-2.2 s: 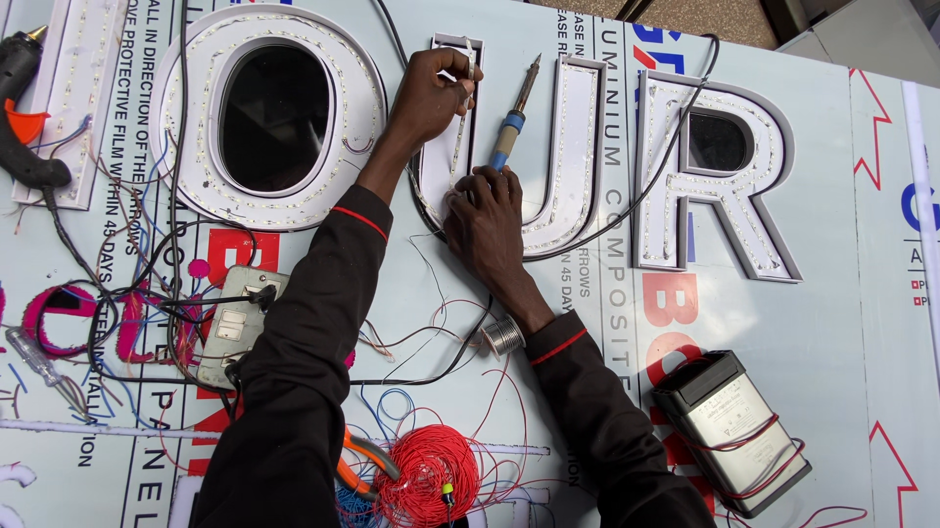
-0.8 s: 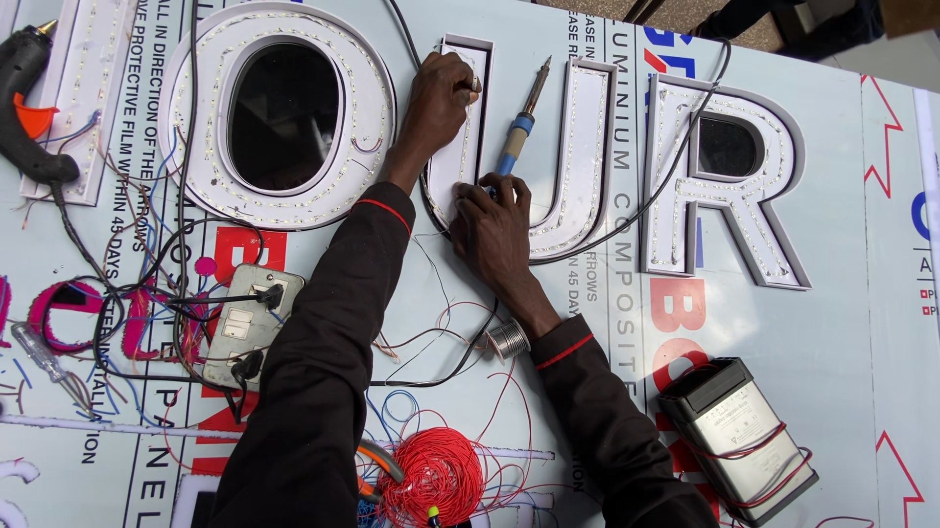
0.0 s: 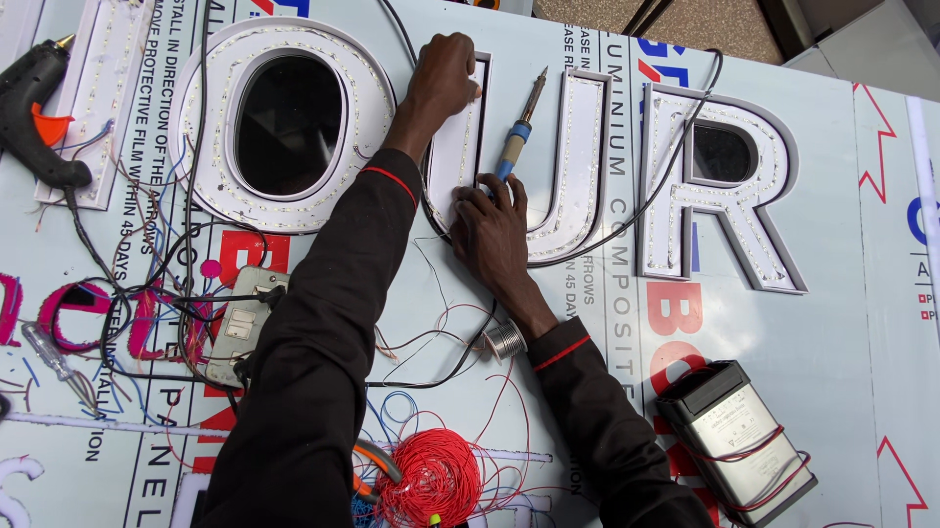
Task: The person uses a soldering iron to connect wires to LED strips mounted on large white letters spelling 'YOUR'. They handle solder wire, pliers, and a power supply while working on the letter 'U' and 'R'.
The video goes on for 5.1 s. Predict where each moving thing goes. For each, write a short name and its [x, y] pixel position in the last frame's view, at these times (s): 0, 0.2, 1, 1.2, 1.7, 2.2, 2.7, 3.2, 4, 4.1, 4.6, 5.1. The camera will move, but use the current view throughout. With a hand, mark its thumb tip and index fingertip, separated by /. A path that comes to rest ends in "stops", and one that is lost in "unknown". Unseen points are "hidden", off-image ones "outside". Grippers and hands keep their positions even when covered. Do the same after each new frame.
white LED strip: [468, 139] [467, 130] [430, 147] [431, 144] [428, 141] [429, 149] [430, 154] [436, 149] [446, 143] stops
left hand: [496, 99]/[476, 77] [479, 48]/[445, 64] [430, 114]/[421, 123] [423, 114]/[420, 121] [430, 107]/[428, 96] [433, 107]/[448, 118] [427, 128]/[449, 107] [441, 118]/[458, 109] [455, 123]/[469, 115] [457, 124]/[470, 115] [462, 126]/[475, 116] [450, 127]/[470, 112]

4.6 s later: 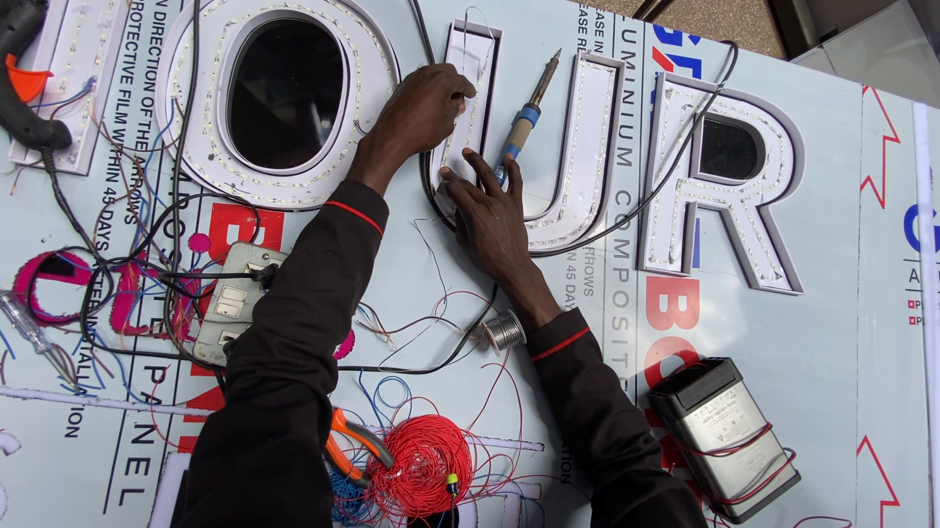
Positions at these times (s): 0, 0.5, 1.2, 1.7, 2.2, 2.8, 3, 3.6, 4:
left hand: [470, 103]/[483, 94] [457, 103]/[479, 89] [451, 106]/[490, 29] [468, 78]/[479, 19] [466, 75]/[477, 13] [471, 69]/[472, 38] [465, 66]/[472, 52] [460, 67]/[465, 57] [456, 67]/[462, 54]
right hand: [472, 210]/[446, 184] [464, 206]/[446, 184] [462, 207]/[446, 189] [462, 207]/[446, 191] [464, 210]/[446, 189] [475, 173]/[457, 147] [490, 127]/[475, 96] [491, 91]/[480, 51] [493, 81]/[479, 58]

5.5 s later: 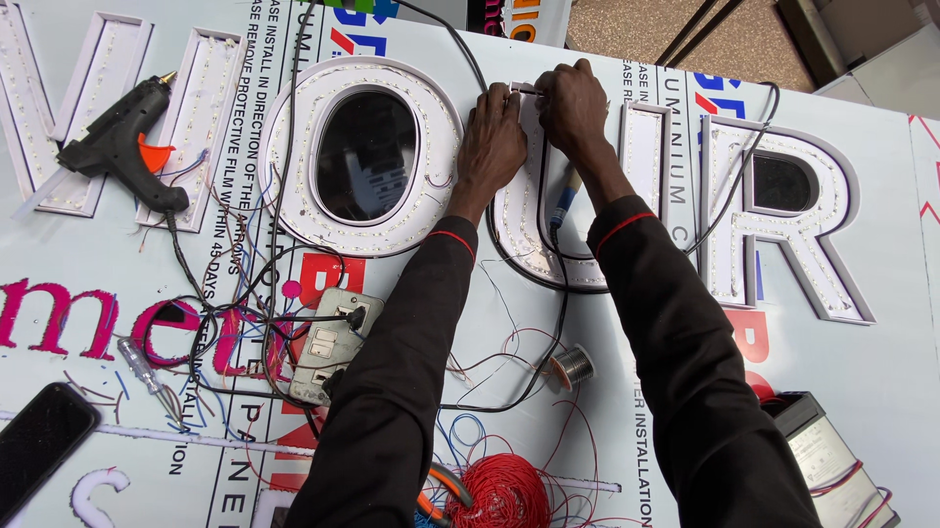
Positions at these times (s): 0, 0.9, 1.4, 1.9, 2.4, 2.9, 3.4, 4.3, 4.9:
left hand: [521, 120]/[527, 85] [523, 116]/[527, 92] [525, 118]/[530, 90] [527, 117]/[529, 85] [529, 115]/[533, 74] [530, 118]/[541, 81] [531, 120]/[546, 75] [522, 118]/[539, 75] [530, 124]/[539, 79]
right hand: [539, 95]/[534, 90] [540, 99]/[522, 87] [542, 109]/[520, 113] [541, 99]/[517, 86] [547, 113]/[523, 108] [539, 106]/[531, 97] [538, 96]/[540, 92] [530, 100]/[551, 72] [530, 95]/[533, 94]

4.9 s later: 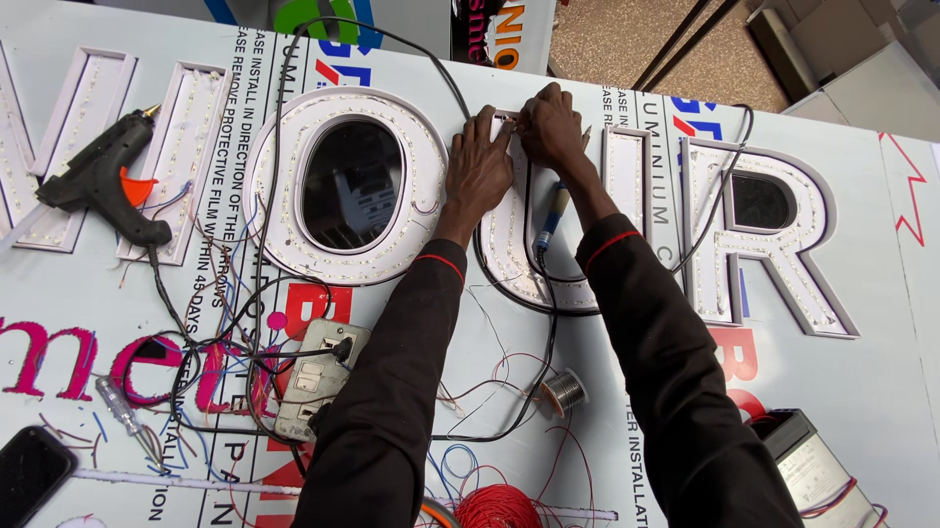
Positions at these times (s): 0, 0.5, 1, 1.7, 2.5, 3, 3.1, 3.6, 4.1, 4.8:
white LED strip: [499, 205] [503, 209] [502, 216] [503, 208] [499, 210] [495, 212] [494, 212] [492, 212] [502, 203] [489, 228]
left hand: [513, 151]/[520, 108] [513, 148]/[521, 116] [514, 150]/[525, 114] [509, 150]/[521, 124] [508, 147]/[515, 122] [507, 144]/[514, 113] [507, 145]/[514, 118] [507, 144]/[513, 124] [501, 191]/[518, 171] [466, 312]/[454, 287]
right hand: [512, 123]/[515, 122] [516, 126]/[516, 121] [514, 122]/[524, 103] [532, 124]/[510, 128] [535, 135]/[506, 120] [542, 133]/[514, 110] [538, 131]/[520, 120] [528, 136]/[509, 121] [523, 168]/[498, 122] [518, 191]/[487, 139]

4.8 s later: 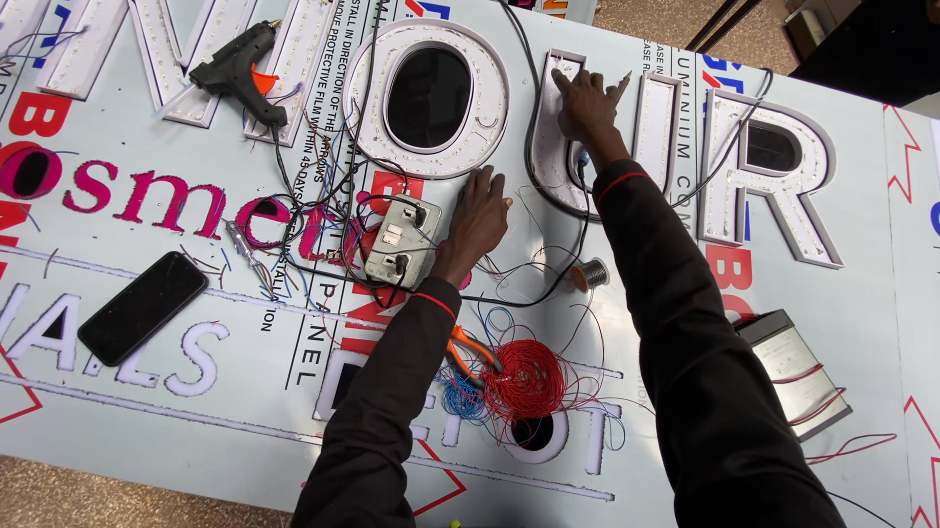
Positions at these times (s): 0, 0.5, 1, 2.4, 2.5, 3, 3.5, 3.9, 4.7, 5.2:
blue-handled soldering iron: [583, 153] [583, 153] [583, 153] [619, 266] [620, 270] [597, 269] [575, 278] [574, 277] [549, 299] [564, 300]
thin solder wire: hidden hidden hidden [488, 276] [494, 279] [542, 297] [535, 310] [531, 301] [518, 320] [534, 327]
left hand: [516, 198]/[510, 176] [518, 193]/[503, 159] [504, 203]/[504, 175] [475, 266]/[484, 253] [483, 271]/[490, 260] [531, 315]/[534, 320] [533, 313]/[524, 273] [533, 334]/[550, 289] [509, 311]/[518, 318] [526, 338]/[538, 352]
right hand: [567, 105]/[546, 62] [565, 95]/[544, 52] [563, 188]/[544, 172] [657, 283]/[644, 270] [662, 289]/[641, 262] [574, 300]/[568, 299] [543, 318]/[551, 311] [536, 313]/[544, 305] [517, 340]/[516, 342] [531, 337]/[537, 343]

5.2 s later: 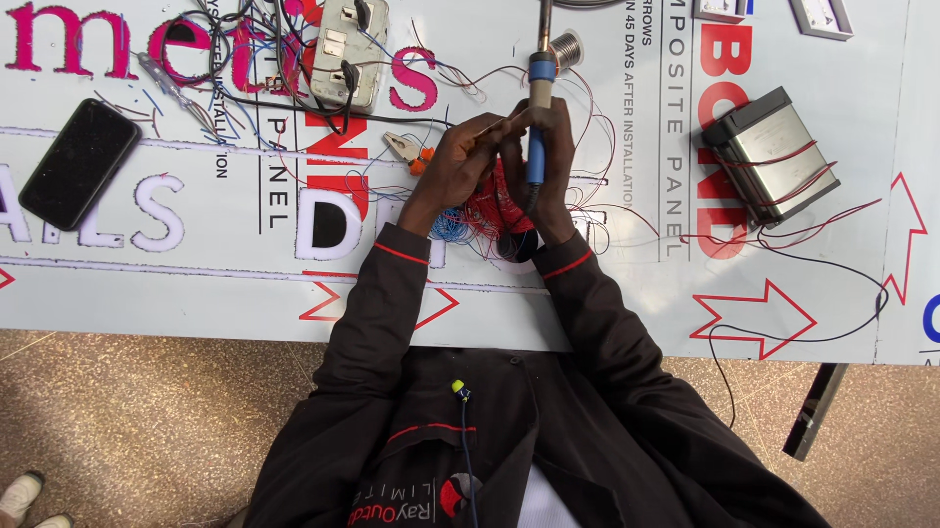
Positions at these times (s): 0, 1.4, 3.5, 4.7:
blue-handled soldering iron: [540, 73] [554, 48] outside outside
left hand: [502, 135]/[516, 150] [492, 123]/[494, 132] outside unknown
right hand: [507, 129]/[514, 133] [528, 105]/[554, 101] outside outside

